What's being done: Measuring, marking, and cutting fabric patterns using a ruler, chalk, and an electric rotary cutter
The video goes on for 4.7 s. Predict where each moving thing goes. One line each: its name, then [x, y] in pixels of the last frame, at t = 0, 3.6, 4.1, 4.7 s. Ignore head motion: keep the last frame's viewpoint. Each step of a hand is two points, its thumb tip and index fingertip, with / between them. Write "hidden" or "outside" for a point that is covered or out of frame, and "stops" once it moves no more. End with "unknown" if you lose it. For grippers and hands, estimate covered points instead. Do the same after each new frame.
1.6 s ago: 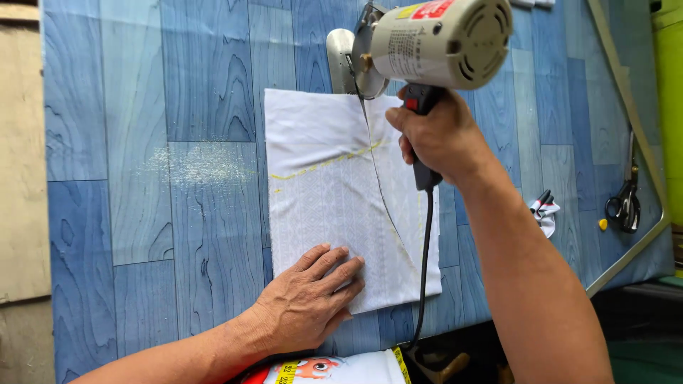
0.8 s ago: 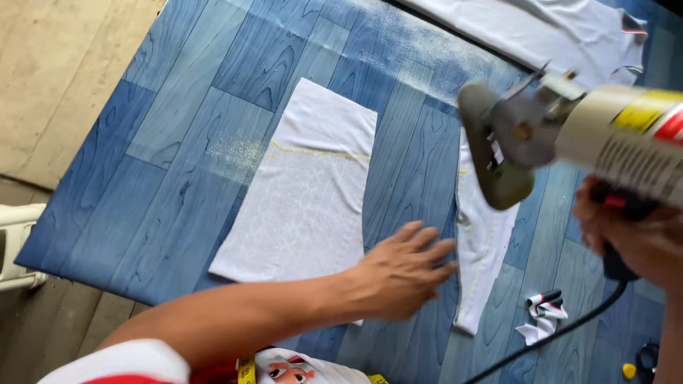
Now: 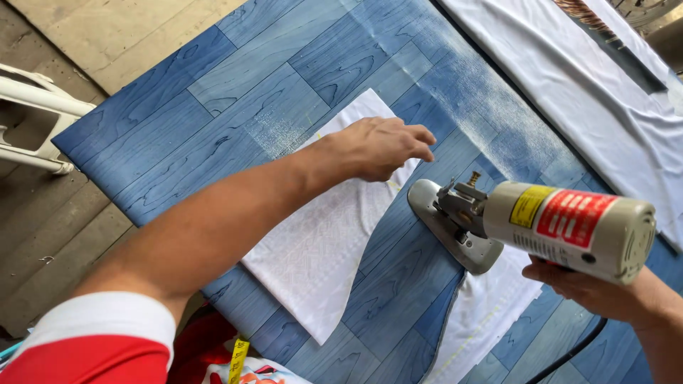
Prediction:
electric rotary cutter: [523, 224] hidden hidden [475, 183]
left hand: [384, 157]/[428, 160] [330, 263]/[343, 239] stops

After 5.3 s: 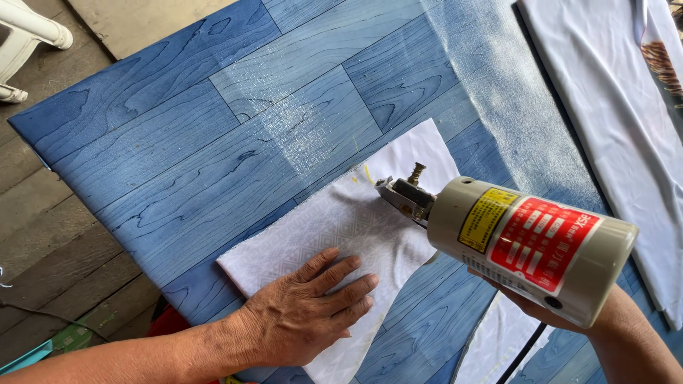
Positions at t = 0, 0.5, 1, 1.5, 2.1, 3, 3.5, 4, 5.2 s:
electric rotary cutter: [491, 227] [478, 216] [477, 219] [475, 227] [473, 236] [474, 233] [420, 162] [410, 113] outside
small white fabric offcut: [414, 155] [414, 155] [414, 155] [414, 155] [414, 155] [414, 155] [414, 155] [414, 155] [526, 256]
left hand: [351, 330]/[368, 303] [349, 330]/[365, 302] [320, 250]/[331, 219] [317, 251]/[326, 219] [318, 245]/[328, 220] [316, 240]/[328, 223] [319, 256]/[324, 232] [277, 275]/[285, 231] [524, 228]/[507, 223]
right hand: [493, 286]/[478, 250] [476, 272]/[462, 240] [469, 272]/[457, 235] [455, 287]/[454, 248] [444, 294]/[456, 246] [447, 293]/[459, 267] [408, 227]/[421, 241] [403, 177]/[418, 180] outside

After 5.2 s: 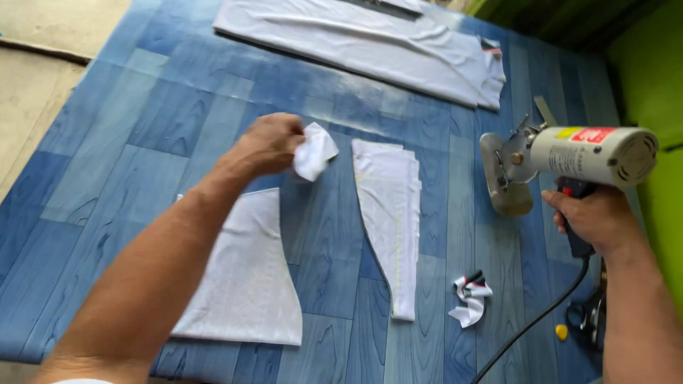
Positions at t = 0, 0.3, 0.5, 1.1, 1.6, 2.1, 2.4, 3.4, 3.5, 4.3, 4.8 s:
electric rotary cutter: [560, 158] [570, 178] [572, 178] [544, 181] stops
long tapered white fabric offcut: [391, 213] [391, 213] [405, 234] [445, 250] outside outside outside hidden hidden hidden hidden
small white fabric offcut: [314, 151] [381, 161] [400, 171] hidden hidden hidden hidden hidden hidden hidden hidden
white, black and red fabric strip: [471, 298] [471, 298] [471, 298] [471, 298] [471, 298] [470, 305] [472, 299] [351, 287] [352, 269] [344, 278] [342, 273]
left hand: [299, 138]/[301, 145] [409, 213]/[395, 157] [418, 228]/[410, 173] [425, 270]/[427, 255] [457, 354]/[479, 359] [488, 296]/[480, 282] [485, 284]/[475, 279] [347, 221]/[342, 220] [338, 217]/[333, 213] [303, 197]/[328, 197] [309, 201]/[333, 203]
right hand: [544, 191]/[556, 170] [552, 209]/[565, 199] [555, 208]/[570, 193] [446, 311]/[478, 281] outside outside outside [373, 297]/[374, 280] [382, 294]/[384, 277] [349, 346]/[345, 335] [343, 350]/[351, 332]

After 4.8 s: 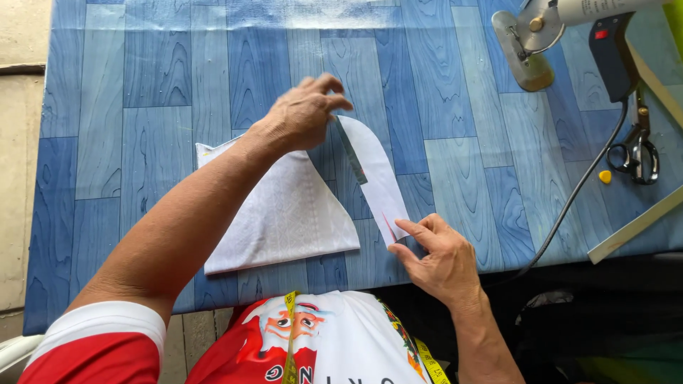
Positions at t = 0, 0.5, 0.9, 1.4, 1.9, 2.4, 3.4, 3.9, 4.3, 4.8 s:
white, black and red fabric strip: [371, 178] [364, 185] [356, 175] [360, 173] [355, 183] [351, 185] [354, 178] [346, 176] [335, 174] [335, 174]
left hand: [317, 118]/[342, 113] [336, 123]/[336, 130] [339, 126]/[330, 103] [334, 140]/[331, 113] [327, 132]/[325, 132] [335, 127]/[332, 122] [345, 125]/[349, 120] [322, 126]/[334, 120] [313, 128]/[322, 122] [309, 138]/[315, 121]
right hand: [393, 242]/[396, 225] [407, 228]/[400, 236] [413, 240]/[395, 225] [413, 236]/[392, 211] [395, 255]/[373, 233] [384, 259]/[364, 241] [376, 235]/[357, 216] [370, 229]/[354, 216] [360, 228]/[353, 215] [351, 197]/[332, 181]

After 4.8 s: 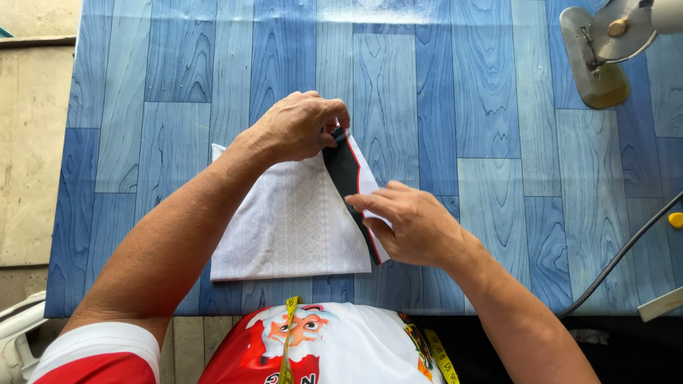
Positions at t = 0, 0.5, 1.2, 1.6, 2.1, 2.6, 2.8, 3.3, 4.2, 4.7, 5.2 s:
white fabric sleeve piece: [288, 217] [288, 217] [288, 217] [288, 217] [284, 213] [294, 206] [284, 198] [284, 206] [287, 175] [283, 187] [423, 220]
white, black and red fabric strip: [354, 187] [353, 182] [354, 186] [356, 190] [430, 196] outside outside hidden hidden hidden hidden
large folded white shirt panel: hidden hidden hidden outside outside outside outside outside outside outside [203, 41]
left hand: [331, 144]/[340, 127] [326, 128]/[338, 113] [308, 169]/[335, 142] [317, 171]/[333, 135] [274, 173]/[254, 128] [271, 168]/[269, 161] [267, 158]/[258, 157] [264, 157]/[263, 145] outside [241, 6]/outside [133, 156]/[130, 145]
right hand: [368, 217]/[349, 199] [346, 190]/[330, 171] [342, 187]/[327, 172] [340, 181]/[326, 166] [436, 178]/[431, 167] outside outside [568, 341]/[584, 325] [341, 224]/[336, 202] [326, 230]/[342, 211] [471, 251]/[477, 237]

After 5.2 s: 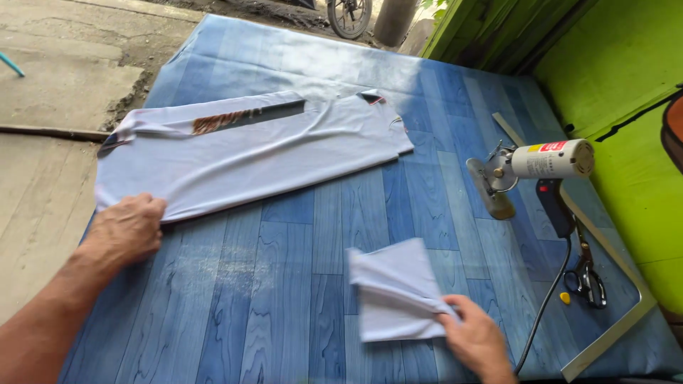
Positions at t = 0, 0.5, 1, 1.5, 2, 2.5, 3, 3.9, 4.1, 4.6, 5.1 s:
white fabric sleeve piece: [397, 292] [454, 286] [454, 286] [454, 286] [454, 288] [467, 309] [486, 320] [466, 332] [464, 328] [458, 320] [466, 325]
large folded white shirt panel: [251, 151] [225, 175] [222, 207] [243, 207] [256, 191] [268, 200] [288, 221] [282, 230] stops
left hand: [158, 229]/[155, 221] [242, 170]/[228, 147] [224, 226]/[223, 189] [257, 174]/[261, 142] [350, 292]/[364, 275] [353, 274]/[349, 244] [420, 315]/[430, 283] [481, 303]/[474, 303] [486, 311]/[486, 308] [483, 316]/[483, 308] [489, 318]/[484, 309]
right hand: [438, 313]/[439, 304] [357, 273]/[360, 252] [314, 224]/[330, 199] [281, 329]/[307, 309] [468, 341]/[487, 327] [481, 355]/[482, 335] [512, 337]/[510, 319] [485, 336]/[497, 306] [498, 332]/[508, 309] [496, 313]/[499, 316] [507, 315]/[507, 323]

